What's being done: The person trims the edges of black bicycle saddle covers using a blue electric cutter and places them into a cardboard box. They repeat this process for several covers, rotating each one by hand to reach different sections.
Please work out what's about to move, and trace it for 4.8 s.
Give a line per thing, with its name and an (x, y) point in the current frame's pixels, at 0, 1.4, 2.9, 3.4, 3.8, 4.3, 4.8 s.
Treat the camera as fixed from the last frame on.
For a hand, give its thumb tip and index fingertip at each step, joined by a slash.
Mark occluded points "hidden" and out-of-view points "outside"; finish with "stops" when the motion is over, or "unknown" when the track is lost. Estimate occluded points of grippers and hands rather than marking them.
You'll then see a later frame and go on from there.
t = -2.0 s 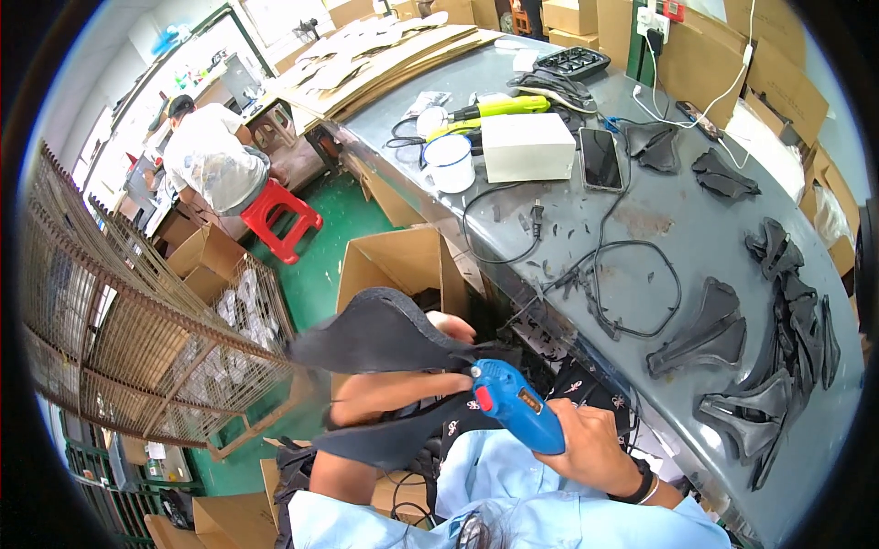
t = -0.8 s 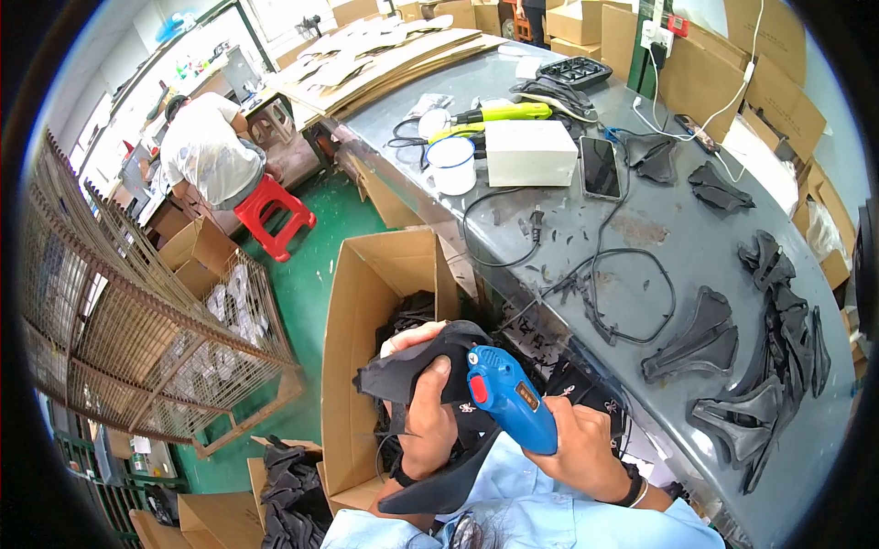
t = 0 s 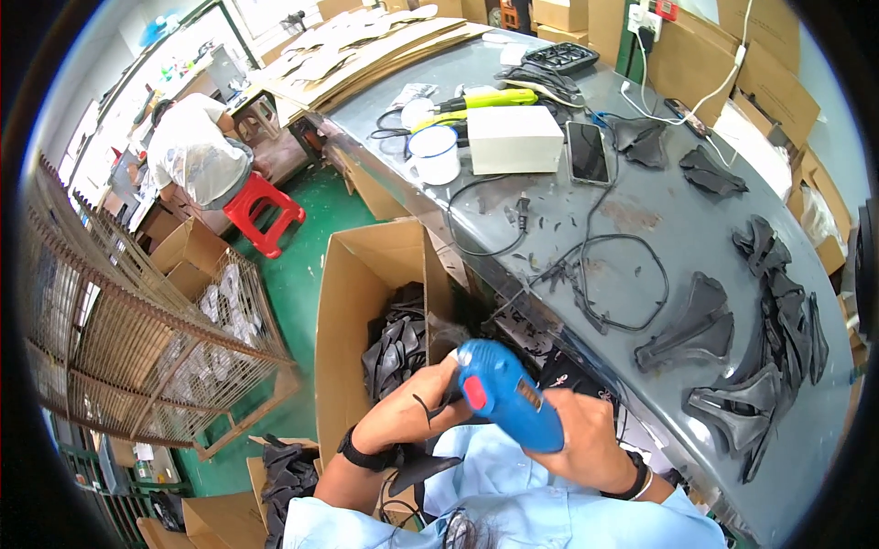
blue electric cutter: (508, 395) (519, 389) (501, 402) (548, 402) (665, 327) (604, 330) (515, 383)
black saddle cover: (437, 398) (377, 340) hidden hidden hidden hidden hidden
black saddle cover: (694, 327) (694, 327) (694, 327) (702, 322) (598, 298) (536, 380) (436, 326)
left hand: (469, 407)/(481, 373) (404, 369)/(409, 339) (471, 335)/(477, 332) (640, 343)/(634, 330) (492, 357)/(495, 344) (473, 356)/(502, 354) (401, 363)/(437, 315)
right hand: (524, 441)/(541, 401) (516, 434)/(548, 394) (520, 447)/(536, 407) (545, 447)/(577, 406) (617, 363)/(645, 352) (580, 387)/(604, 346) (511, 430)/(543, 393)

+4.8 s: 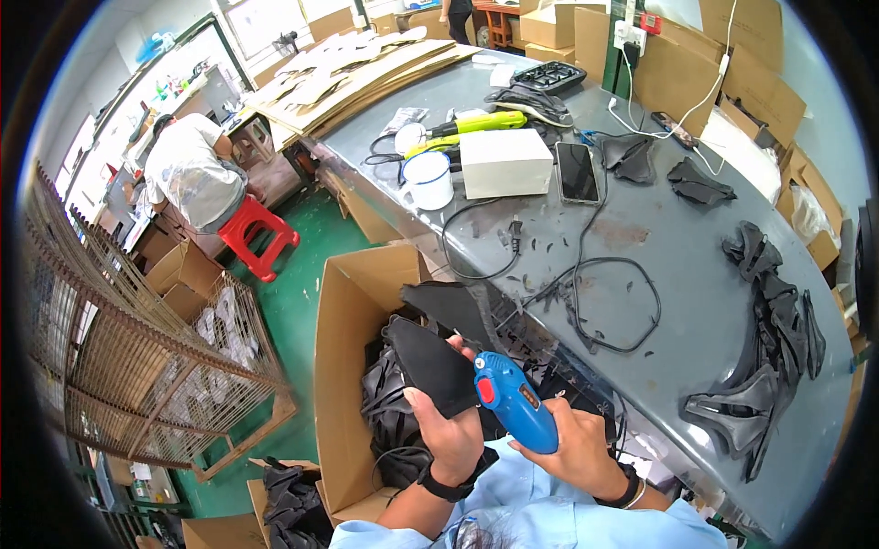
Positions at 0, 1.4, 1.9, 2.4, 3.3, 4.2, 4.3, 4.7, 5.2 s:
blue electric cutter: (515, 401) (602, 311) (539, 387) (514, 407) (519, 409) (509, 417) (509, 418) (506, 426) (543, 386)
black saddle cover: (439, 350) (536, 394) (421, 401) (410, 413) (393, 395) (360, 338) (364, 339) (415, 371) (442, 363)
left hand: (405, 385)/(438, 338) (557, 499)/(572, 468) (406, 388)/(426, 332) (402, 402)/(408, 340) (418, 370)/(409, 328) (452, 379)/(459, 356) (452, 383)/(461, 360) (495, 378)/(492, 351) (509, 414)/(506, 394)
right hand: (513, 446)/(543, 409) (567, 377)/(593, 335) (524, 445)/(561, 391) (508, 459)/(544, 414) (520, 451)/(548, 416) (526, 457)/(542, 421) (526, 458)/(540, 422) (513, 476)/(532, 432) (536, 439)/(564, 390)

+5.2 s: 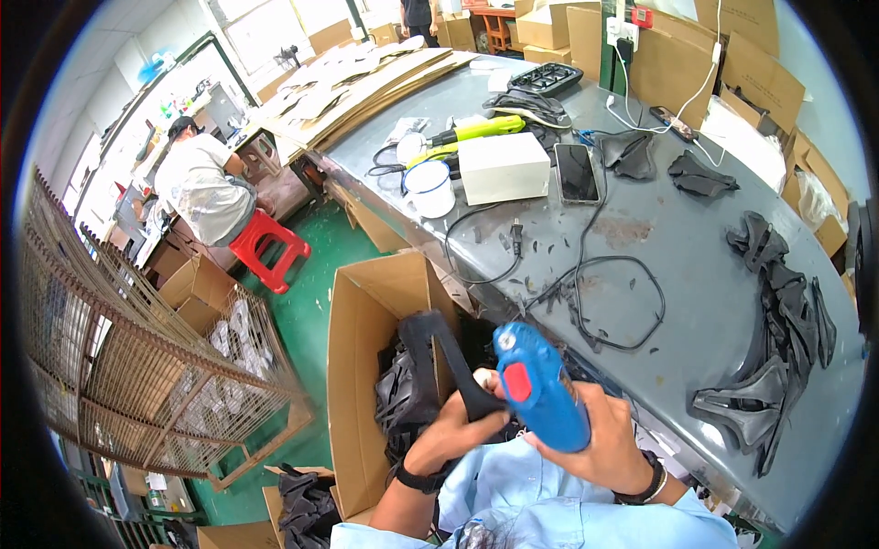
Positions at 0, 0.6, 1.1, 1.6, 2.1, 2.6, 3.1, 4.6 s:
blue electric cutter: (540, 387) (528, 399) (517, 408) (518, 416) (508, 427) (513, 411) (511, 411) (505, 421)
black saddle cover: (439, 368) (404, 424) (408, 432) (334, 404) (329, 392) (380, 367) (414, 387) (434, 400)
left hand: (511, 416)/(507, 397) (409, 366)/(398, 336) (447, 373)/(435, 344) (429, 386)/(439, 364) (449, 401)/(464, 376) (450, 387)/(459, 346) (406, 371)/(378, 339) (460, 404)/(477, 369)
right hand: (535, 440)/(561, 390) (523, 456)/(556, 408) (522, 456)/(547, 414) (536, 454)/(550, 417) (533, 461)/(541, 428) (529, 450)/(541, 415) (514, 456)/(540, 416) (524, 460)/(537, 425)

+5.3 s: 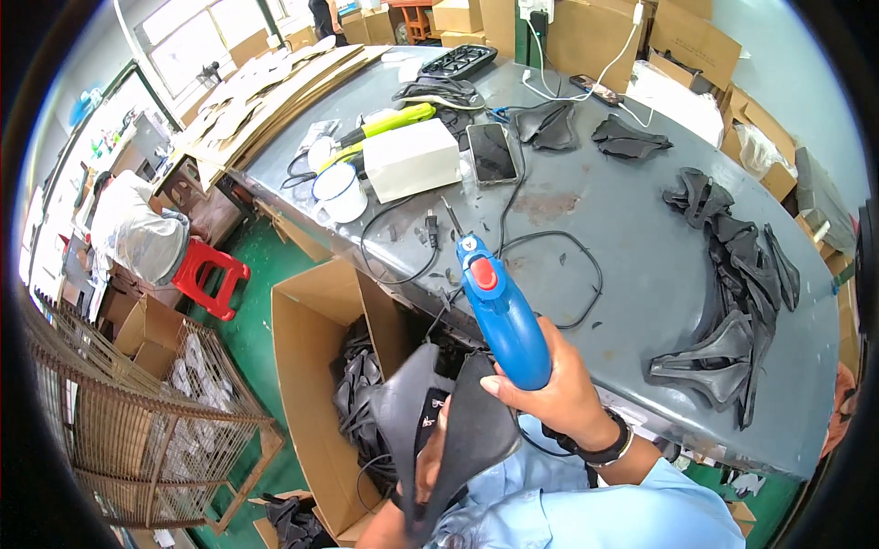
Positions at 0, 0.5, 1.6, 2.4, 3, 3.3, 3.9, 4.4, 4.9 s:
blue electric cutter: (503, 313) (477, 390) (471, 406) (486, 396) (450, 452) (493, 463) (655, 330) (575, 319) (465, 400)
black saddle cover: (442, 428) (335, 383) (303, 371) (319, 402) hidden hidden hidden hidden hidden
black saddle cover: (709, 361) (709, 361) (709, 361) (709, 361) (709, 361) (724, 359) (573, 319) (477, 367) (386, 329)
left hand: (475, 430)/(464, 392) (341, 405)/(342, 375) (341, 390)/(334, 366) (321, 397)/(329, 394) (536, 318)/(543, 318) (679, 354)/(674, 334) (516, 382)/(519, 365) (399, 351)/(462, 350) (385, 435)/(412, 348)
right hand: (487, 385)/(511, 339) (477, 436)/(502, 392) (494, 440)/(501, 404) (493, 439)/(510, 402) (486, 490)/(494, 445) (515, 499)/(531, 462) (613, 364)/(636, 353) (537, 383)/(577, 340) (462, 458)/(497, 403)

